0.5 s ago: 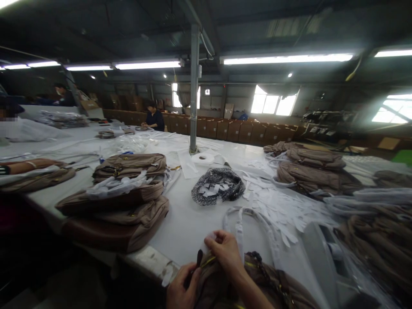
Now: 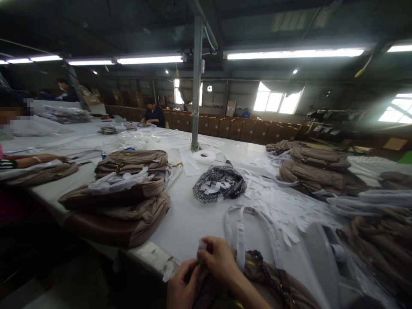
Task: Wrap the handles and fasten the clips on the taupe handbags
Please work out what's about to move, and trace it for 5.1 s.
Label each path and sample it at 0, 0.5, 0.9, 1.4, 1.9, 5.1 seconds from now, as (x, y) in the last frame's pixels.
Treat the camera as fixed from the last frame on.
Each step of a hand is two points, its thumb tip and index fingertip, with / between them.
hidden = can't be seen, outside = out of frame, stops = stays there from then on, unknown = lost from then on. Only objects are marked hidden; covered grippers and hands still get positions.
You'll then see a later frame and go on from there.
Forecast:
small white zipper-pull wrapper: (202, 247) (191, 257) (190, 253) (191, 256) (193, 256) hidden
left hand: (201, 267)/(201, 264) (192, 260)/(192, 263) (192, 261)/(186, 249) (198, 261)/(196, 265) (198, 262)/(197, 260) unknown
right hand: (203, 253)/(199, 253) (202, 248)/(198, 236) (194, 256)/(193, 255) (193, 255)/(193, 245) (199, 259)/(193, 262) (368, 284)/(366, 292)

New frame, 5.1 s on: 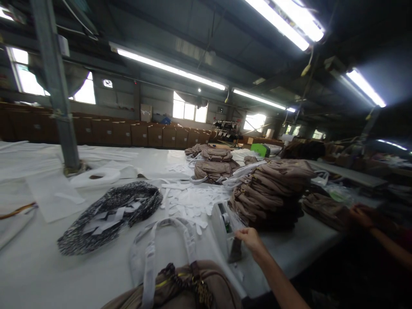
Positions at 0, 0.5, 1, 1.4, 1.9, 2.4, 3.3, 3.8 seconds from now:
right hand: (235, 230)/(236, 236) (240, 246)/(239, 255) (222, 266)/(222, 272) outside outside outside outside outside

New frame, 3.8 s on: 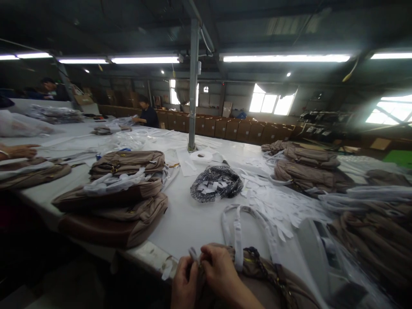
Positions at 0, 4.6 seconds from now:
taupe handbag with white-wrapped handles: (248, 285) (253, 299)
left hand: (197, 261)/(198, 266) (211, 306)/outside
right hand: (207, 264)/(199, 264) (216, 274)/(219, 274)

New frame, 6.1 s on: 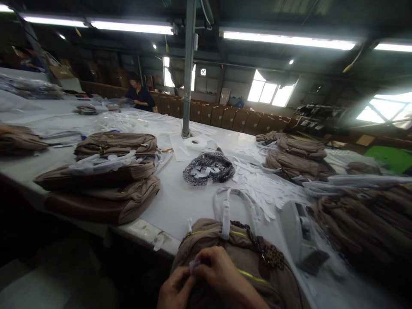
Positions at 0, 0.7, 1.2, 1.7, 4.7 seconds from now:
small white zipper-pull wrapper: (194, 267) (196, 266) (198, 262) (203, 258) (203, 262)
right hand: (199, 271)/(194, 271) (202, 268)/(202, 275) (205, 265)/(202, 271) (204, 259)/(204, 267) (260, 282)/(258, 288)

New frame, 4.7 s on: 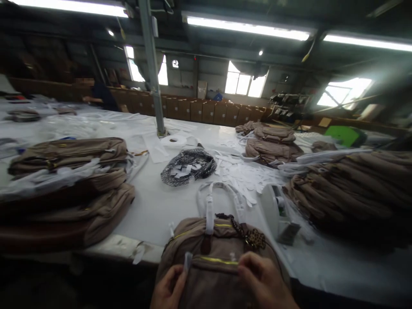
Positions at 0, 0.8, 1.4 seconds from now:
right hand: (242, 266)/(241, 272) (190, 268)/(189, 266) (190, 270)/(189, 276)

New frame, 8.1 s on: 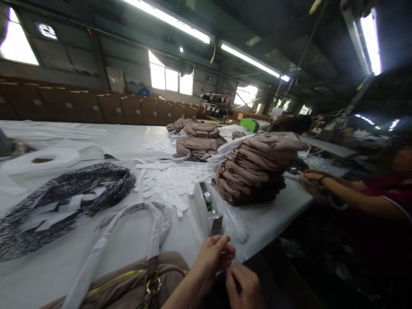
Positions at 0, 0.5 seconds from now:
small clear plastic bag: (230, 261) (225, 251)
left hand: (228, 232)/(229, 242) (228, 252)/(223, 255)
right hand: (231, 274)/(229, 289) (228, 230)/(223, 220)

